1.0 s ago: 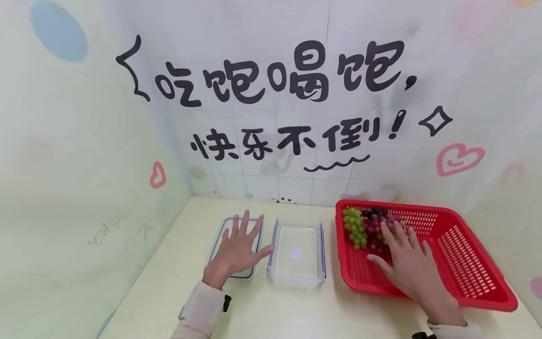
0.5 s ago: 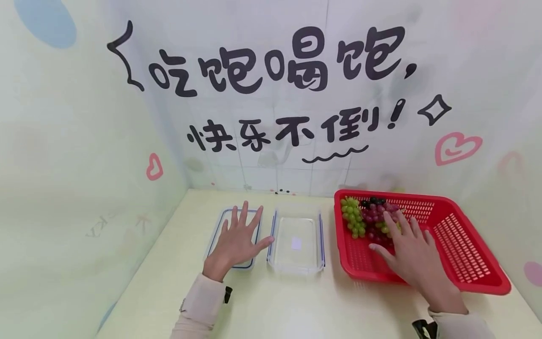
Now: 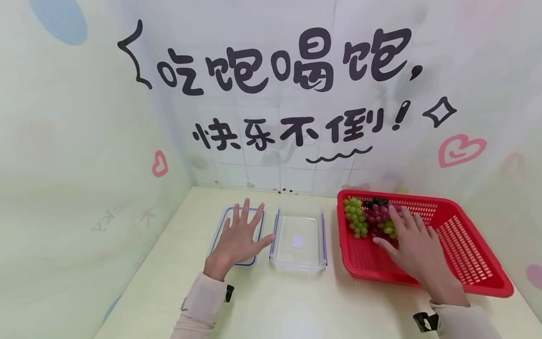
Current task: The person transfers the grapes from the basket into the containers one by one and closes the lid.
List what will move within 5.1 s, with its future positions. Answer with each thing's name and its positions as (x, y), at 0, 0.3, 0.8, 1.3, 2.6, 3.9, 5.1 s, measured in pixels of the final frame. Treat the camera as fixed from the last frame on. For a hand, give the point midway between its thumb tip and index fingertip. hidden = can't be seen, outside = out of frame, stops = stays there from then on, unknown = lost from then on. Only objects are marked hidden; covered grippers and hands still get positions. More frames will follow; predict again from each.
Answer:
red grape bunch: (379, 215) (379, 215) (379, 215) (379, 215) (380, 213) (383, 214) (375, 197)
left hand: (261, 220) (260, 217) (265, 220) (269, 228) (270, 236) stops
right hand: (374, 224) (375, 221) (377, 216) (376, 208) (375, 214) (382, 209) (378, 188)

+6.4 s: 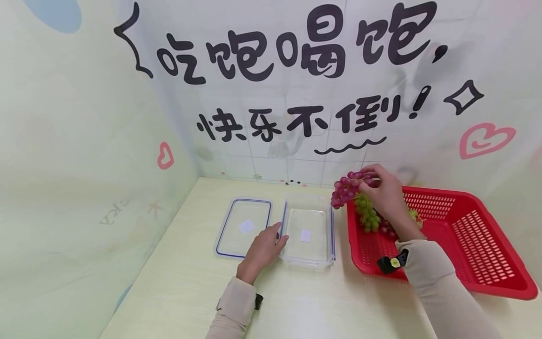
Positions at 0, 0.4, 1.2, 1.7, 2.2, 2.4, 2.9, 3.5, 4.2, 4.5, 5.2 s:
red grape bunch: (349, 187) (338, 193) (314, 209) (301, 225) (295, 227) (293, 226) (295, 225) (296, 221) stops
right hand: (352, 177) (341, 181) (313, 198) (301, 211) (292, 214) (292, 212) (292, 206) (295, 202) (307, 194) (322, 188) (353, 187)

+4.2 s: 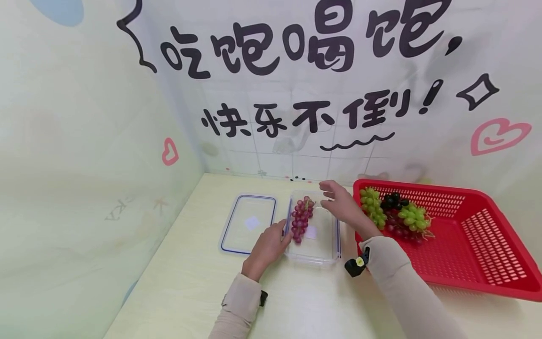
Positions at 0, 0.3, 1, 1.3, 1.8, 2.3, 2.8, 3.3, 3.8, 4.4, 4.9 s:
large green grape bunch: (373, 207) (373, 207) (373, 207) (373, 207) (373, 207) (373, 207) (376, 208) (375, 208) (374, 207) (375, 203) (377, 196)
right hand: (313, 191) (328, 185) (360, 184) (363, 185) (363, 188) (363, 192) (359, 195) (356, 197) (357, 198) (364, 190) (368, 184)

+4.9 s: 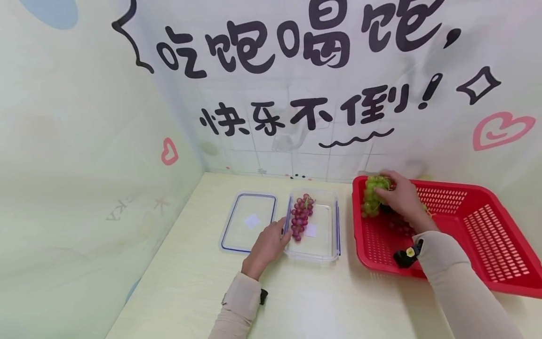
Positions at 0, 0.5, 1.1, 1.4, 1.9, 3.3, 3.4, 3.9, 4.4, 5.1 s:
large green grape bunch: (373, 194) (374, 190) (377, 184) (375, 183) (372, 180) (352, 182) (350, 183) (341, 188) (333, 194) (327, 203)
right hand: (368, 181) (371, 176) (375, 168) (374, 165) (370, 163) (352, 163) (350, 164) (341, 170) (331, 176) (323, 185)

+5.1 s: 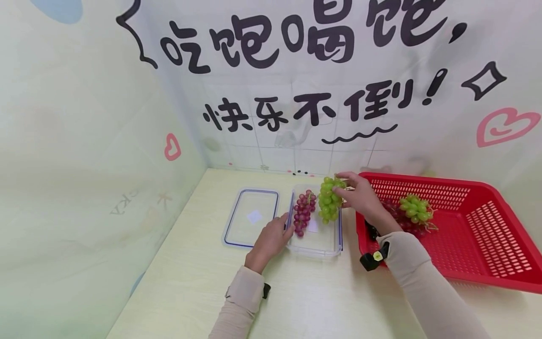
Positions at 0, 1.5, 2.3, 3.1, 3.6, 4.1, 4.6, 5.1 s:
large green grape bunch: (330, 199) (319, 215) stops
right hand: (326, 181) (311, 198) (317, 195) (329, 184) (345, 178) (361, 178) (371, 179) (392, 180)

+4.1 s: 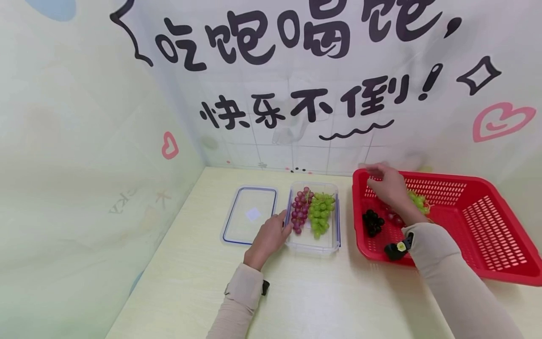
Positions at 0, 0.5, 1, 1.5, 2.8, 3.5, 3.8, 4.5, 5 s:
small green grape bunch: (418, 202) (418, 202) (418, 202) (418, 202) (405, 198) (405, 201) (404, 201) (401, 195) (393, 190)
right hand: (358, 174) (368, 175) (389, 176) (400, 182) (396, 191) (398, 193) (398, 191) (398, 183) (390, 178)

